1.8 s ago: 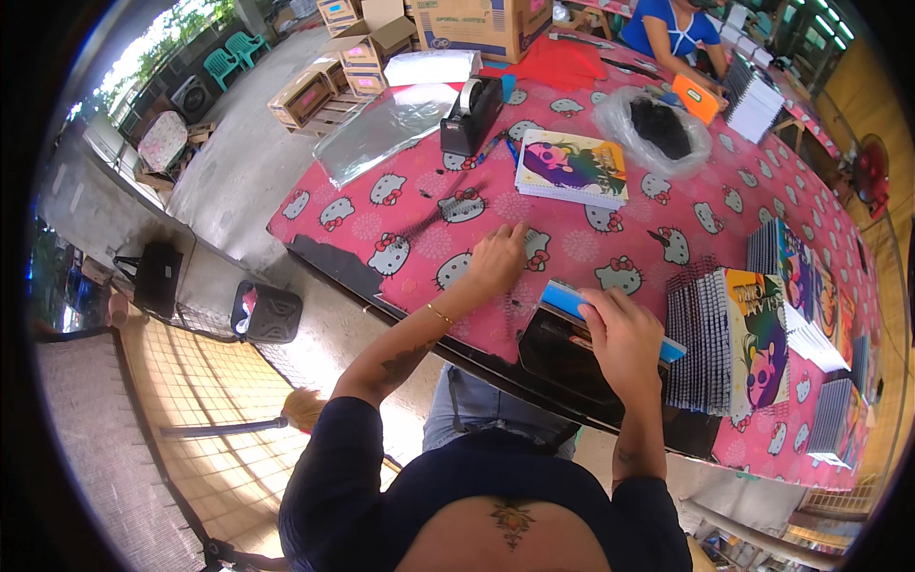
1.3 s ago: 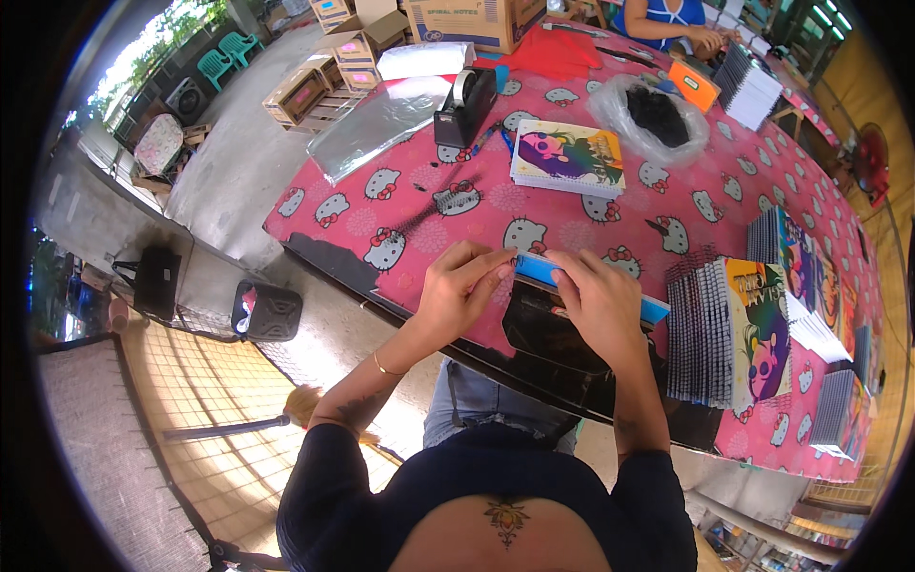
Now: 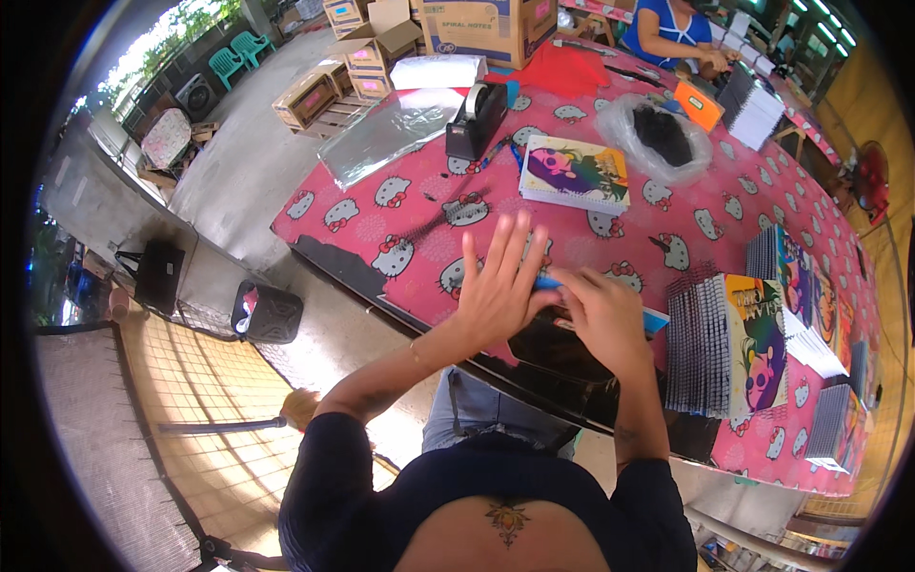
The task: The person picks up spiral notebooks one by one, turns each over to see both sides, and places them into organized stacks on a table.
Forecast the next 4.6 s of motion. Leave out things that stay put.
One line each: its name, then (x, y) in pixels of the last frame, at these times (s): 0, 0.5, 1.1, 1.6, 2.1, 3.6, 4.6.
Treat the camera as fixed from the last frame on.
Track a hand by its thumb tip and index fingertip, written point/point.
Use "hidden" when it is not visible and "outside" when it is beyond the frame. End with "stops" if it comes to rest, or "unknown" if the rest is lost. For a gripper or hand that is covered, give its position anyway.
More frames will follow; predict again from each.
Glam Girl notebook with blue back: (593, 303) (580, 298) (589, 301) (582, 299) (548, 283) (640, 284) (757, 343)
black spiral binding coil: (457, 272) (474, 266) (482, 264) (536, 275) (542, 273) (635, 245) hidden
left hand: (555, 298)/(534, 232) (557, 299)/(558, 234) (552, 317)/(571, 256) (567, 312)/(586, 250) (570, 337)/(586, 272) (605, 242)/(626, 220) (549, 197)/(561, 184)
right hand: (565, 292)/(558, 272) (592, 303)/(588, 284) (595, 314)/(610, 269) (601, 313)/(616, 289) (583, 316)/(581, 300) (679, 347)/(714, 319) (770, 451)/(776, 436)

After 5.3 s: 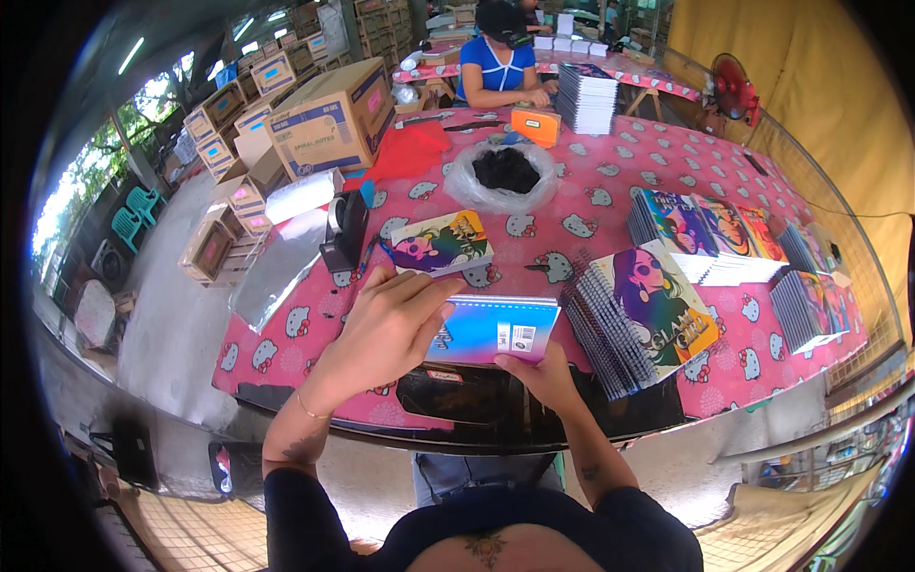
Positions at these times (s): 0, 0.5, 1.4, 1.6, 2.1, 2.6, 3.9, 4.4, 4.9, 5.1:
skull-cover notebook with blue back: (483, 329) (451, 356) (465, 346) (471, 344) (468, 345) (469, 348) (470, 350) (476, 354) (459, 351) (452, 347)
black spiral binding coil: hidden hidden (364, 347) (372, 363) (372, 348) (383, 350) (401, 343) (432, 351) (422, 347) (431, 339)
left hand: (444, 310)/(458, 285) (435, 363)/(436, 333) (392, 345)/(389, 335) (400, 352)/(395, 343) (411, 354)/(406, 334) (437, 343)/(420, 329) (473, 406)/(453, 354) (482, 398)/(469, 347) (490, 394)/(482, 338) (487, 368)/(471, 308)
right hand: (497, 359)/(499, 346) (495, 371)/(508, 329) (431, 359)/(422, 328) (418, 344)/(416, 334) (427, 348)/(421, 337) (446, 337)/(440, 329) (467, 349)/(451, 314) (511, 357)/(518, 295) (502, 360)/(498, 337) (495, 358)/(489, 348)

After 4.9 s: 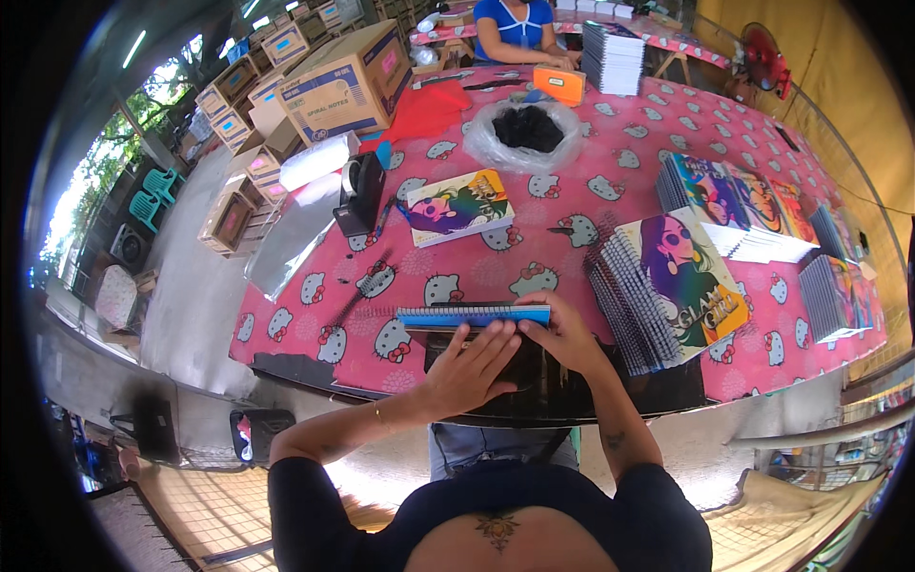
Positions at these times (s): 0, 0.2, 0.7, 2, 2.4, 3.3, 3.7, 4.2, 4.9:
skull-cover notebook with blue back: (473, 316) (467, 311) (455, 312) (696, 252) (701, 275) (693, 274) stops
Glam Girl notebook with blue back: (459, 203) (459, 203) (459, 203) (459, 203) (459, 203) (508, 285) (525, 282) (541, 283) (508, 304)
black spiral binding coil: (436, 310) (446, 302) (446, 303) (667, 248) hidden hidden hidden hidden hidden
left hand: (507, 361)/(499, 301) (504, 333)/(488, 269) (512, 362)/(505, 300) (688, 172)/(672, 141) (685, 238)/(680, 198) (454, 276)/(477, 248) (455, 282)/(475, 252) (484, 300)/(501, 267) (379, 266)/(370, 256)
right hand: (520, 325)/(516, 300) (512, 323)/(506, 312) (501, 328)/(495, 310) (692, 313)/(722, 279) (657, 332)/(689, 287) (520, 317)/(523, 300) (525, 316)/(529, 300) (537, 331)/(548, 297) (531, 321)/(542, 287)

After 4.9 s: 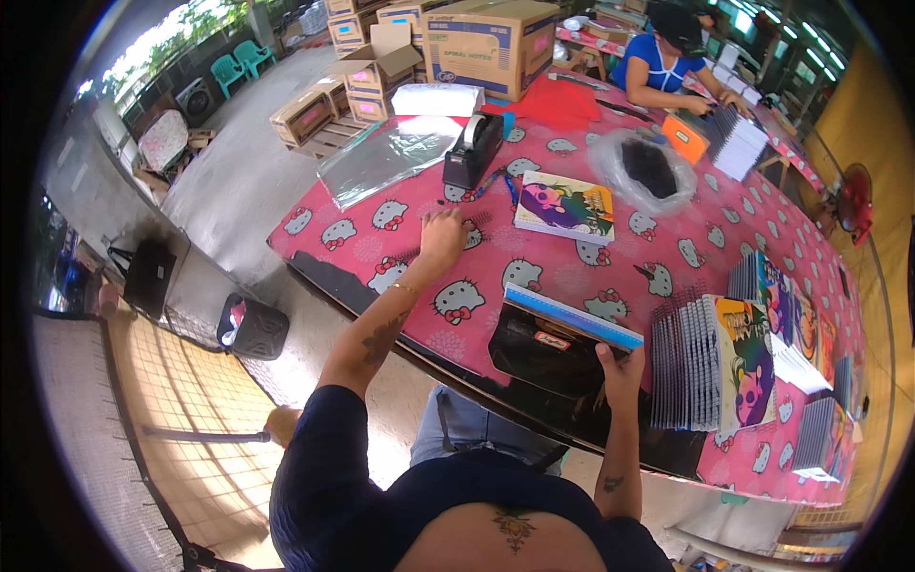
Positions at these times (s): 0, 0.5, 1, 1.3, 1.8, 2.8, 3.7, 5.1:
black spiral binding coil: (436, 217) (475, 254) (479, 243) (480, 223) (482, 228) (492, 269) (456, 271) (469, 284)
left hand: (466, 227)/(461, 214) (504, 255)/(507, 239) (498, 241)/(503, 228) (502, 228)/(505, 207) (498, 225)/(508, 212) (499, 296)/(501, 277) (513, 300)/(517, 278) (544, 337)/(548, 274)
right hand: (599, 345)/(616, 319) (533, 305)/(539, 287) (536, 300)/(540, 290) (536, 300)/(540, 291) (537, 298)/(541, 289) (537, 295)/(535, 286) (535, 302)/(534, 291) (573, 323)/(567, 303)

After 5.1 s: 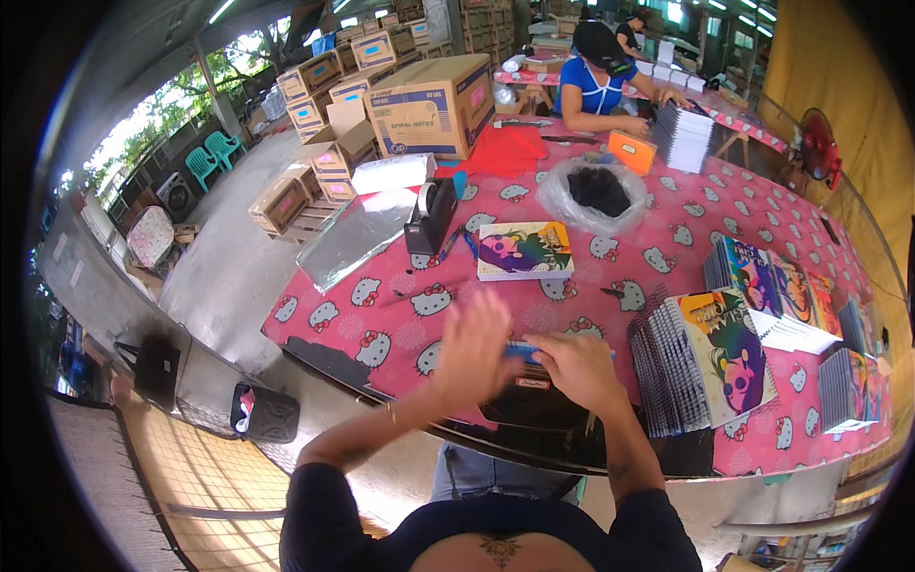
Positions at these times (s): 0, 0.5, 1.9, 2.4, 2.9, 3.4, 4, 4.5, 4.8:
Glam Girl notebook with blue back: (536, 353) (552, 360) (516, 350) (516, 352) (698, 281) (726, 357) (723, 349) stops
skull-cover notebook with blue back: (525, 247) (525, 247) (525, 247) (525, 247) (525, 247) (525, 247) (554, 277) (550, 344) (521, 355)
black spiral binding coil: (436, 343) (469, 346) (500, 343) (510, 343) hidden hidden hidden hidden hidden
left hand: (518, 377)/(506, 318) (538, 372)/(531, 314) (560, 395)/(562, 341) (555, 366)/(555, 355) (617, 309)/(637, 289) (679, 377)/(706, 368) (531, 256)/(546, 240) (515, 340)/(536, 323) (469, 355)/(455, 321)
right hand: (540, 358)/(530, 341) (579, 371)/(598, 324) (565, 375)/(564, 355) (575, 360)/(580, 357) (776, 405)/(790, 390) (792, 400)/(779, 381) (601, 350)/(622, 325) (563, 372)/(576, 347) (557, 374)/(572, 345)

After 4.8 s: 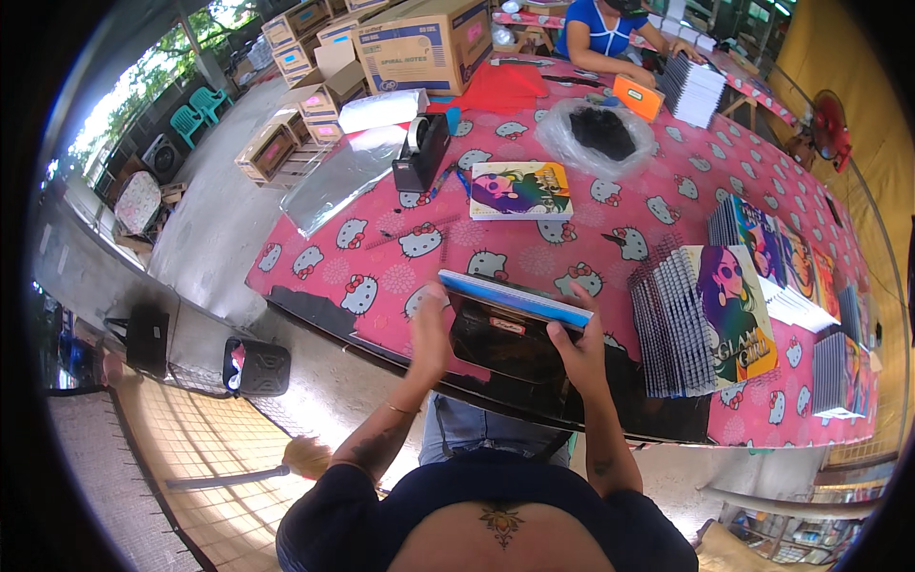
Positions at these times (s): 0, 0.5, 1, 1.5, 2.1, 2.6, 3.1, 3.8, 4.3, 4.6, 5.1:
skull-cover notebook with blue back: (515, 300) (533, 304) (536, 303) (536, 304) (533, 304) (546, 305) (550, 307) (546, 308) (528, 304) (520, 295) (522, 296)
black spiral binding coil: hidden (435, 245) (430, 267) (433, 294) (418, 288) (404, 280) (430, 283) (455, 283) (474, 283) (501, 281) (503, 286)
left hand: (459, 300)/(445, 263) (449, 249)/(455, 236) (447, 263)/(454, 252) (461, 291)/(457, 280) (500, 312)/(475, 259) (502, 315)/(485, 253) (512, 334)/(512, 265) (536, 339)/(543, 281) (540, 333)/(549, 266) (549, 331)/(553, 259) (554, 316)/(556, 283)
right hand: (554, 323)/(570, 291) (558, 329)/(587, 286) (487, 286)/(493, 281) (487, 289)/(489, 283) (507, 292)/(507, 286) (545, 311)/(536, 293) (544, 310)/(538, 289) (563, 319)/(577, 295) (555, 325)/(552, 308) (550, 325)/(548, 311) (561, 322)/(557, 305)

